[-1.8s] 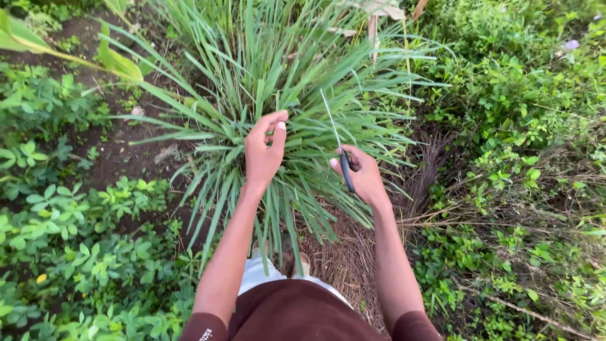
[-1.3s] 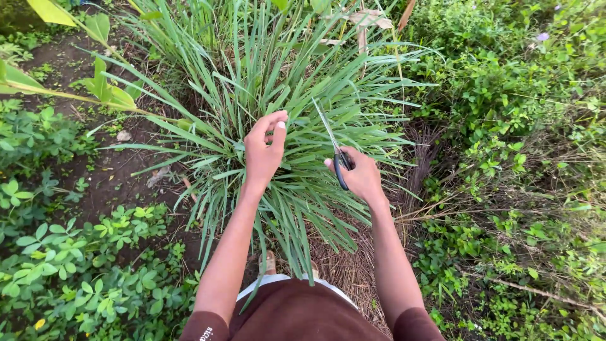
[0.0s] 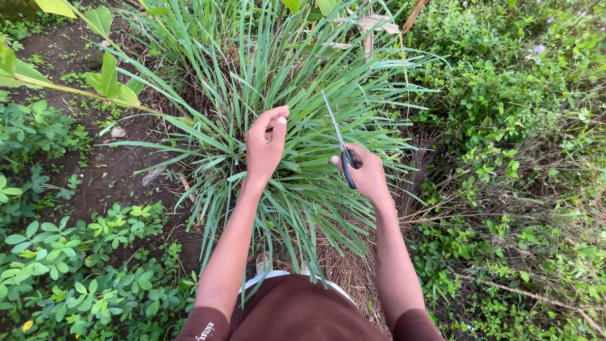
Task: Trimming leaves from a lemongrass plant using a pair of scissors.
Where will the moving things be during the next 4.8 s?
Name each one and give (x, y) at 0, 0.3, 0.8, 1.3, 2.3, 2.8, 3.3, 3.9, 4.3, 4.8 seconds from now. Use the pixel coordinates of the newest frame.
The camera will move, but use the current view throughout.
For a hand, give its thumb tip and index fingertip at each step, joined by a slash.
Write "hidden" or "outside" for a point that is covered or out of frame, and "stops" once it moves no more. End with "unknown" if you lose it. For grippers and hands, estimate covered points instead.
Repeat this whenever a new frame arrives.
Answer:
black-handled scissors: (341, 142) (334, 141) (324, 135) (320, 131) (336, 149) (333, 157) (327, 156) (325, 158) (334, 159) (346, 160)
left hand: (282, 120)/(285, 108) (277, 122)/(279, 110) (267, 121)/(270, 107) (263, 119)/(266, 108) (276, 142)/(277, 130) (277, 152)/(277, 139) (273, 153)/(274, 141) (272, 150)/(274, 139) (279, 150)/(280, 138) (288, 155)/(288, 142)
right hand: (334, 160)/(342, 150) (325, 160)/(338, 147) (314, 152)/(329, 141) (311, 146)/(323, 138) (333, 165)/(330, 162) (326, 176)/(338, 163) (319, 175)/(334, 159) (320, 173)/(330, 175) (332, 173)/(335, 173) (345, 179)/(346, 166)

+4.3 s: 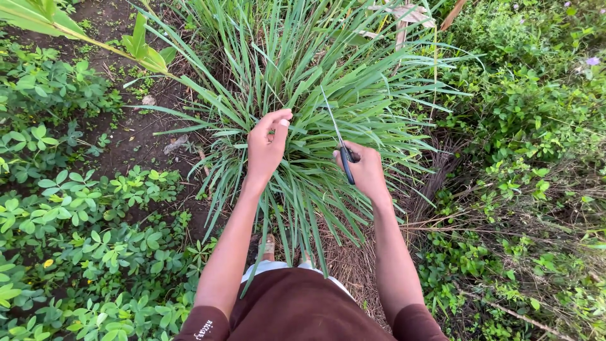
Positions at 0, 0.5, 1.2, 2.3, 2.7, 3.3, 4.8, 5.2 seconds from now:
black-handled scissors: (340, 139) (352, 142) (320, 148) (228, 104) (206, 100) (226, 105) (302, 151) (297, 151)
left hand: (285, 122)/(288, 111) (293, 127)/(295, 115) (241, 140)/(241, 128) (164, 109)/(167, 99) (153, 107)/(155, 98) (164, 109)/(165, 98) (247, 136)/(249, 127) (242, 136)/(244, 127)
right hand: (336, 153)/(339, 154) (348, 161)/(351, 149) (319, 169)/(324, 150) (225, 126)/(238, 106) (203, 123)/(220, 104) (220, 122)/(236, 115) (300, 175)/(312, 155) (293, 171)/(306, 154)

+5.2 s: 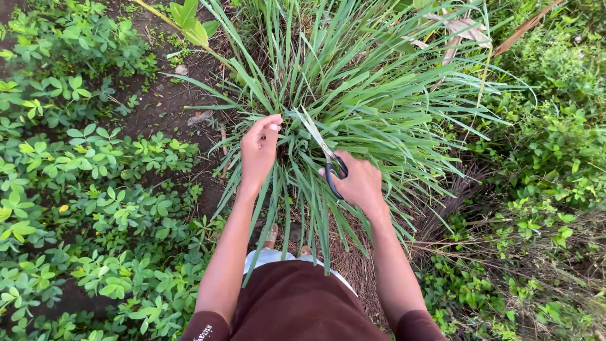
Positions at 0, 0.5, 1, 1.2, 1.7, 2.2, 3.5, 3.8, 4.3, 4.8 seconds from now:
black-handled scissors: (327, 152) (327, 148) (357, 145) (375, 143) (401, 138) (416, 120) (414, 120) (414, 148) (408, 167) (406, 172)
left hand: (275, 126)/(279, 117) (277, 118)/(281, 108) (306, 104)/(312, 94) (323, 95)/(329, 86) (348, 86)/(356, 77) (372, 76)/(379, 70) (350, 76)/(357, 69) (334, 89)/(343, 81) (334, 99)/(344, 91) (359, 120)/(367, 113)
right hand: (319, 172)/(335, 156) (320, 165)/(330, 156) (344, 160)/(358, 153) (362, 160)/(368, 151) (385, 152)/(398, 146) (397, 132)/(418, 128) (399, 128)/(407, 124) (397, 159)/(406, 155) (389, 181)/(407, 178) (388, 187)/(408, 182)

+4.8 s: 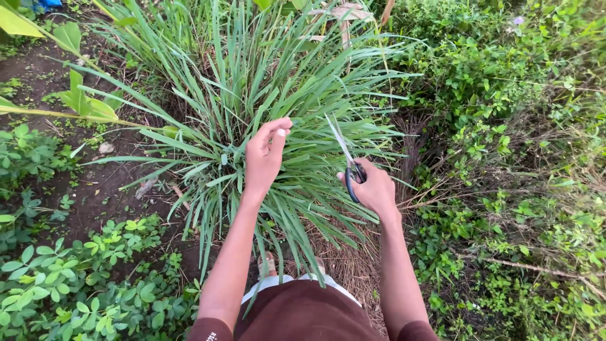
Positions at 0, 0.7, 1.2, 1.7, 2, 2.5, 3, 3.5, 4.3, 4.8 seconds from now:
black-handled scissors: (347, 156) (356, 154) (373, 163) (370, 169) (352, 160) (328, 154) (295, 136) (283, 134) (279, 131) (311, 133)
left hand: (283, 131)/(287, 121) (300, 142)/(304, 131) (327, 147)/(329, 137) (319, 155)/(319, 145) (296, 160)/(296, 149) (269, 152)/(269, 140) (232, 135)/(234, 124) (220, 129)/(222, 118) (213, 133)/(215, 122) (233, 132)/(235, 121)
right hand: (338, 176)/(354, 164) (350, 170)/(358, 160) (368, 180)/(374, 169) (366, 187)/(368, 175) (352, 180)/(350, 168) (326, 174)/(330, 156) (292, 159)/(302, 139) (277, 155)/(291, 136) (274, 147)/(288, 144) (305, 151)/(313, 141)

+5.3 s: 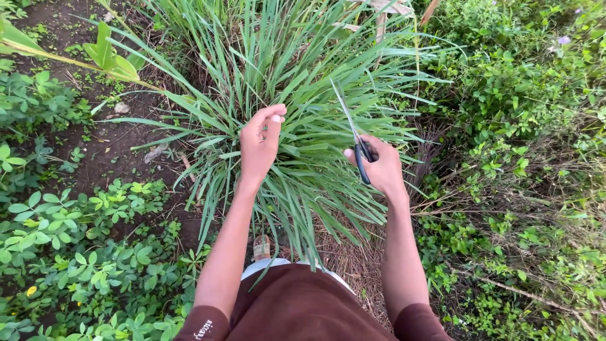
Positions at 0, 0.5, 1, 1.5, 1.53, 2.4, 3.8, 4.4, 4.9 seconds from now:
black-handled scissors: (355, 134) (361, 156) (360, 162) (361, 164) (361, 164) (375, 171) (372, 169) (371, 166) (367, 162)
left hand: (279, 117)/(282, 107) (300, 124)/(302, 114) (308, 132)/(312, 120) (311, 135)/(314, 124) (311, 135)/(314, 124) (335, 143)/(338, 132) (334, 159)/(336, 147) (337, 157)/(338, 146) (332, 155)/(333, 143)
right hand: (346, 154)/(358, 140) (352, 175)/(365, 156) (352, 183)/(364, 163) (353, 186)/(365, 165) (353, 185)/(364, 166) (366, 189)/(379, 171) (365, 189)/(377, 172) (361, 186)/(375, 173) (358, 182)/(372, 168)

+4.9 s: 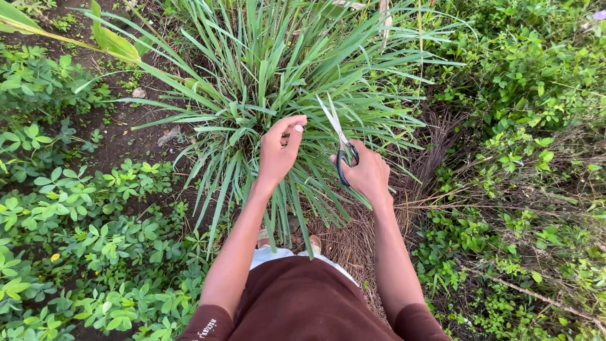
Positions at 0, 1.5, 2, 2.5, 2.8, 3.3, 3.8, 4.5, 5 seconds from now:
black-handled scissors: (342, 138) (313, 108) (299, 104) (311, 114) (306, 119) (297, 117) (297, 112) (308, 115) (353, 127)
left hand: (300, 128)/(303, 116) (251, 98)/(254, 85) (224, 81)/(228, 68) (243, 79)/(249, 69) (246, 82)/(253, 70) (243, 85)/(249, 74) (239, 85)/(244, 74) (246, 88)/(251, 77) (285, 99)/(291, 88)
right hand: (331, 158)/(349, 146) (305, 129)/(309, 118) (286, 123)/(306, 108) (297, 133)/(317, 119) (292, 140)/(314, 123) (282, 141)/(308, 119) (283, 133)/(306, 116) (294, 131)/(313, 120) (342, 147)/(346, 134)

